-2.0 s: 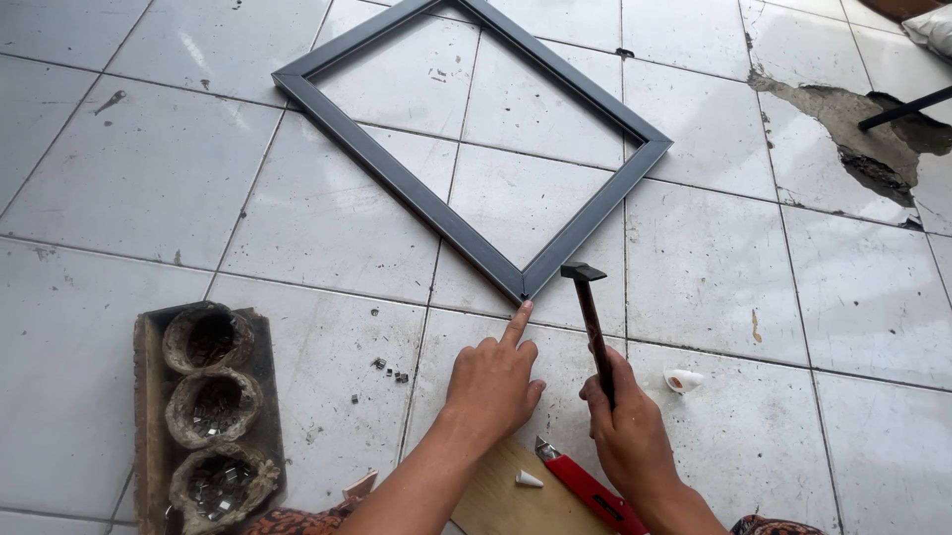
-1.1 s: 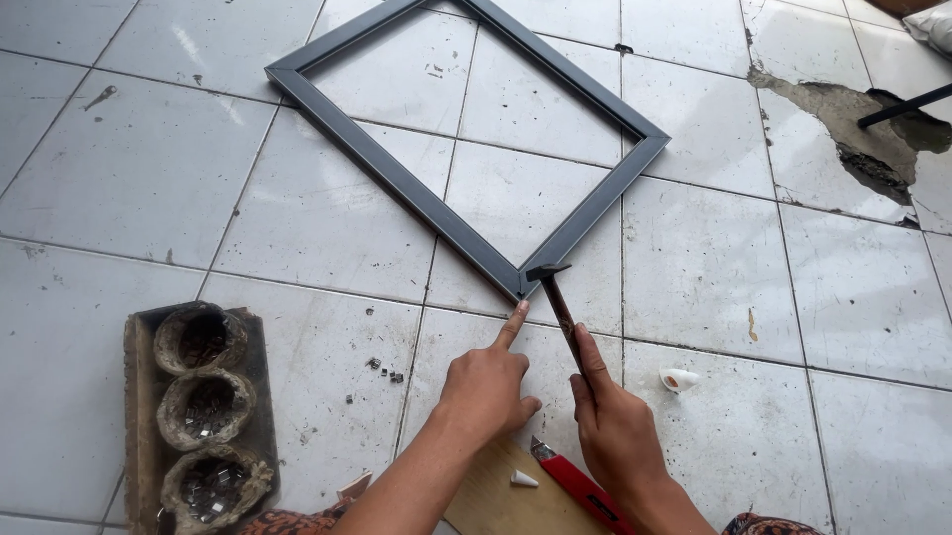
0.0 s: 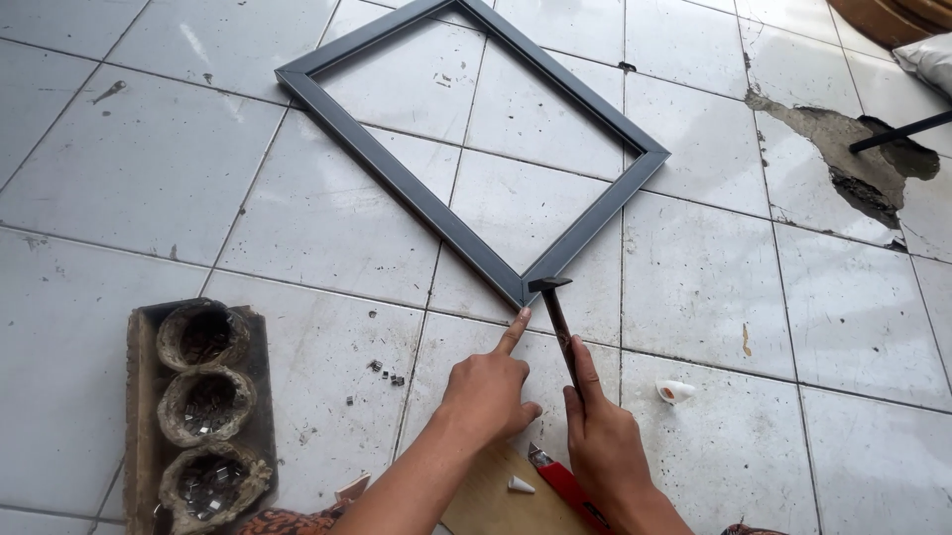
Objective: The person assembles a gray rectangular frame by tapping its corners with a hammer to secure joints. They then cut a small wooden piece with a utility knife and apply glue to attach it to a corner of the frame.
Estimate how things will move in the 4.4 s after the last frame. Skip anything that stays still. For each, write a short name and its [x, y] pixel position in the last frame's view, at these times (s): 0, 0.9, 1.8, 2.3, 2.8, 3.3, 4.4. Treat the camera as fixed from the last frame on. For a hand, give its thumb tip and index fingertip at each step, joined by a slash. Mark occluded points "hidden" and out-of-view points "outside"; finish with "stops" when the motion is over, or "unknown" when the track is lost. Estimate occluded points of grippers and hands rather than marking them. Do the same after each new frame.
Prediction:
hammer with wooden handle: [565, 340] [609, 384] [624, 412] stops
red utility knife: [570, 490] [570, 490] [570, 490] [570, 490] [570, 490] [595, 474] [632, 468]
thin plywood board: [506, 502] [506, 502] [506, 502] [506, 502] [506, 502] [528, 508] [473, 446]
left hand: [533, 416]/[511, 395] [537, 400]/[533, 387] unknown
right hand: [572, 402]/[578, 341] [608, 396]/[617, 381] [679, 490]/[669, 463] [687, 509]/[673, 476] outside/[656, 486] [603, 498]/[613, 493] [630, 472]/[615, 453]

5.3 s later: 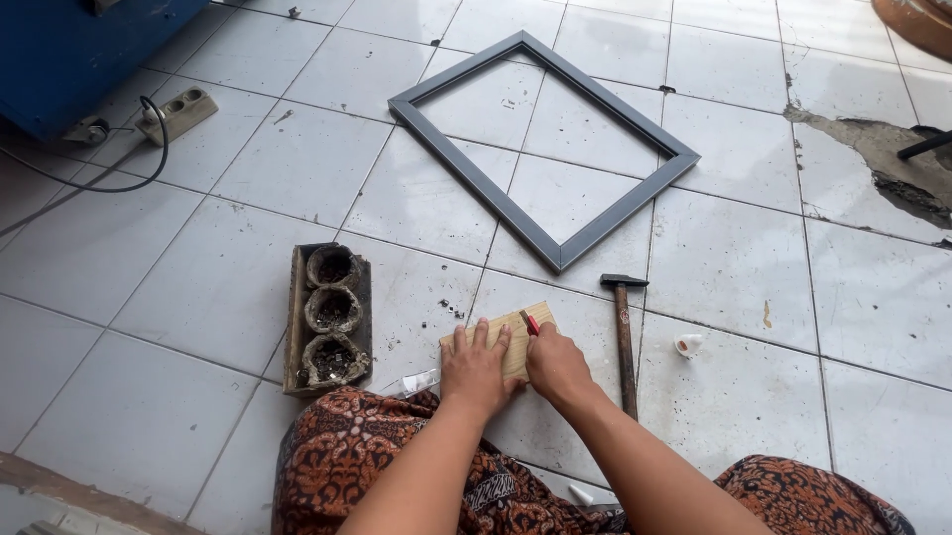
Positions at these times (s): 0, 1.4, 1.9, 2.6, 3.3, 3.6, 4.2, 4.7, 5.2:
red utility knife: [533, 328] [552, 385] [598, 394] [578, 352] [539, 334] [558, 389] [593, 370] [663, 356] [606, 344]
thin plywood board: [503, 342] [508, 352] [514, 352] [520, 354] [511, 353] [518, 357] [531, 403] [536, 376] [551, 462]
small plywood piece: hidden hidden hidden hidden hidden hidden hidden [620, 354] [524, 345]
left hand: [517, 379]/[506, 328] [513, 378]/[502, 330] [518, 384]/[494, 309] [527, 392]/[521, 339] [520, 385]/[518, 339] [519, 385]/[515, 340] [517, 405]/[509, 359] [536, 347]/[518, 343] [486, 349]/[477, 326]
right hand: [539, 337]/[545, 341] [560, 399]/[568, 404] [592, 405]/[594, 413] [578, 362]/[580, 364] [547, 349]/[555, 352] [564, 406]/[571, 410] [572, 383]/[586, 368] [639, 339]/[648, 349] [580, 333]/[592, 336]

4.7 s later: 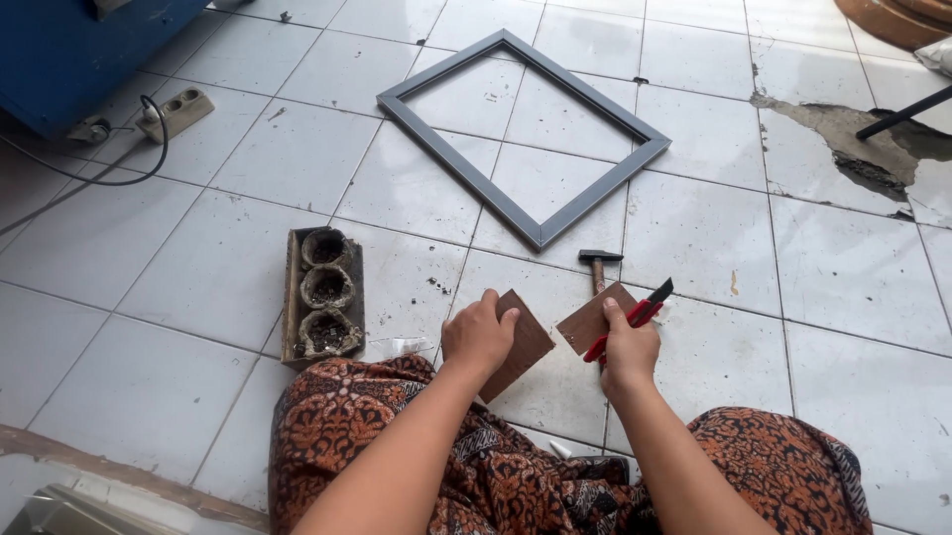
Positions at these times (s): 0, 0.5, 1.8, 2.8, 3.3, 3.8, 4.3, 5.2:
red utility knife: [631, 320] [579, 312] [516, 325] [537, 322] [513, 312] [507, 314] [513, 324] [565, 340]
thin plywood board: [516, 342] [534, 425] stops
small plywood piece: [592, 320] [505, 317] [511, 312] [509, 310] [511, 305] [512, 303] [512, 315] [531, 352]
left hand: [516, 317]/[501, 316] [470, 320]/[462, 300] [499, 330]/[493, 324] [501, 336]/[495, 318] [500, 324]/[489, 325] [494, 326]/[488, 324] [494, 330]/[488, 329] [520, 352]/[524, 346]
right hand: [609, 306]/[618, 315] [555, 302]/[569, 308] [526, 339]/[531, 342] [537, 336]/[543, 336] [517, 321]/[524, 326] [516, 330]/[521, 333] [521, 346]/[527, 346] [541, 354]/[558, 340]

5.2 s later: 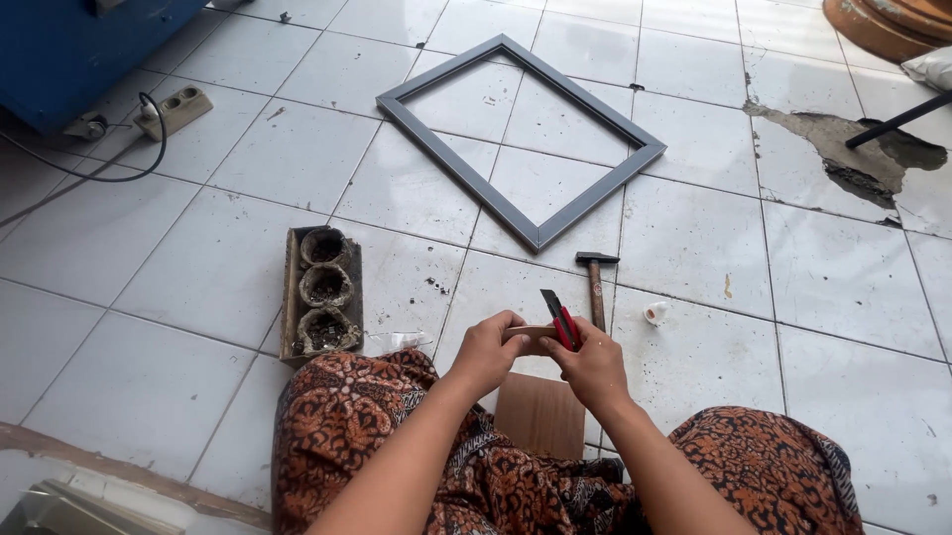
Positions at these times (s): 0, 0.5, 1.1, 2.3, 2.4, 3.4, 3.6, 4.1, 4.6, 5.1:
red utility knife: [565, 327] [580, 361] [583, 332] [537, 329] [528, 330] [537, 357] [546, 376] [579, 347] [554, 330] [510, 320]
thin plywood board: [538, 415] [538, 415] [526, 356] [534, 341] stops
small plywood piece: [533, 337] [558, 376] [554, 334] [519, 334] [518, 335] [526, 342] [525, 341] [525, 341] [510, 325] [500, 324]
small plywood piece: hidden [488, 391] [503, 370] [507, 388] stops
left hand: [521, 338]/[525, 333] [497, 373]/[495, 368] [494, 368]/[498, 351] [510, 345]/[510, 343] [508, 343]/[506, 342] [520, 348]/[503, 341] [518, 352]/[503, 344] [512, 351]/[520, 336] [494, 327]/[503, 304] [497, 334]/[489, 339]
right hand: [542, 340]/[558, 328] [562, 374]/[575, 369] [562, 334]/[570, 329] [540, 345]/[546, 338] [535, 348]/[540, 342] [550, 380]/[548, 375] [557, 394]/[558, 399] [571, 362]/[570, 366] [548, 341]/[554, 342] [514, 336]/[519, 331]

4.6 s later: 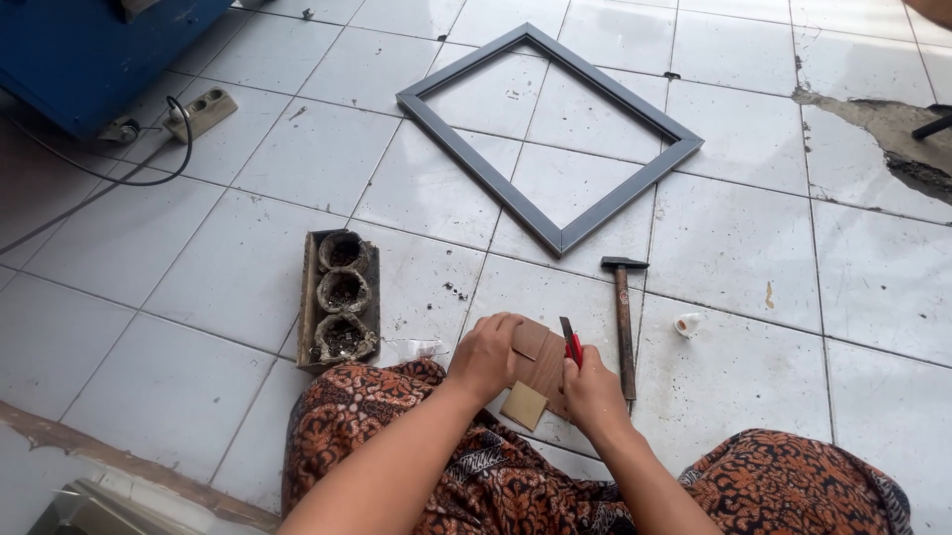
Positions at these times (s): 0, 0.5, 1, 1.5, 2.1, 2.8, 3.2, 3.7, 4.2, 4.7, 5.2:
red utility knife: [573, 346] [526, 335] [525, 341] [553, 393] [600, 355] [546, 340] [531, 343] [551, 376] [595, 368] [565, 342] [516, 331]
small plywood piece: [527, 340] [517, 338] [516, 348] [528, 355] [528, 331] [529, 345] [523, 351] [537, 350] [538, 360] [517, 331] [510, 341]
left hand: [510, 343]/[519, 319] [513, 349]/[505, 354] [516, 350]/[505, 350] [518, 358]/[504, 355] [517, 339]/[516, 328] [522, 355]/[517, 352] [518, 356]/[514, 360] [529, 360]/[514, 360] [530, 372]/[529, 356] [501, 344]/[505, 317] [501, 342]/[503, 345]
right hand: [566, 359]/[573, 359] [530, 352]/[537, 345] [533, 363]/[539, 355] [562, 412]/[566, 419] [571, 375]/[582, 372] [549, 357]/[556, 357] [539, 365]/[544, 366] [564, 408]/[567, 406] [591, 391]/[591, 400] [564, 356]/[572, 359] [528, 348]/[534, 345]

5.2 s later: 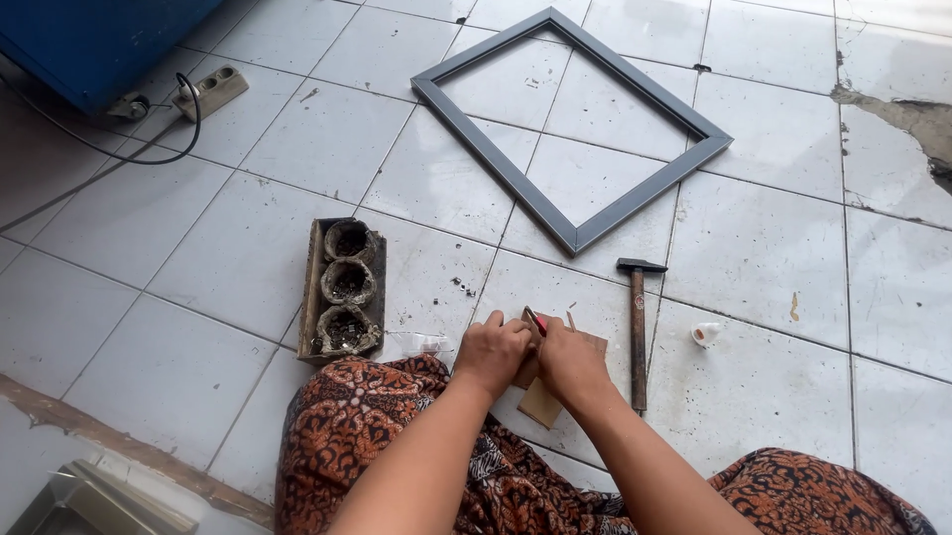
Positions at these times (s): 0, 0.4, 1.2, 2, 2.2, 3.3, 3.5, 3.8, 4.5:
red utility knife: [537, 325] [542, 330] [622, 379] [540, 327] [542, 339] [601, 350] [592, 346] [608, 377] [627, 363]
small plywood piece: [530, 334] [540, 328] [541, 342] [531, 332] [539, 336] [553, 353] [549, 360] stops
left hand: [520, 335]/[522, 338] [530, 336]/[518, 340] [530, 350]/[533, 327] [537, 343]/[521, 341] [536, 342]/[520, 341] [538, 339]/[545, 335] [537, 365]/[535, 346] [549, 363]/[548, 351] [561, 371]/[552, 355]
right hand: [548, 344]/[555, 340] [553, 356]/[559, 351] [617, 399]/[622, 398] [544, 349]/[552, 341] [557, 365]/[562, 362] [570, 368]/[591, 349] [564, 367]/[575, 365] [579, 369]/[581, 364] [594, 357]/[595, 354]

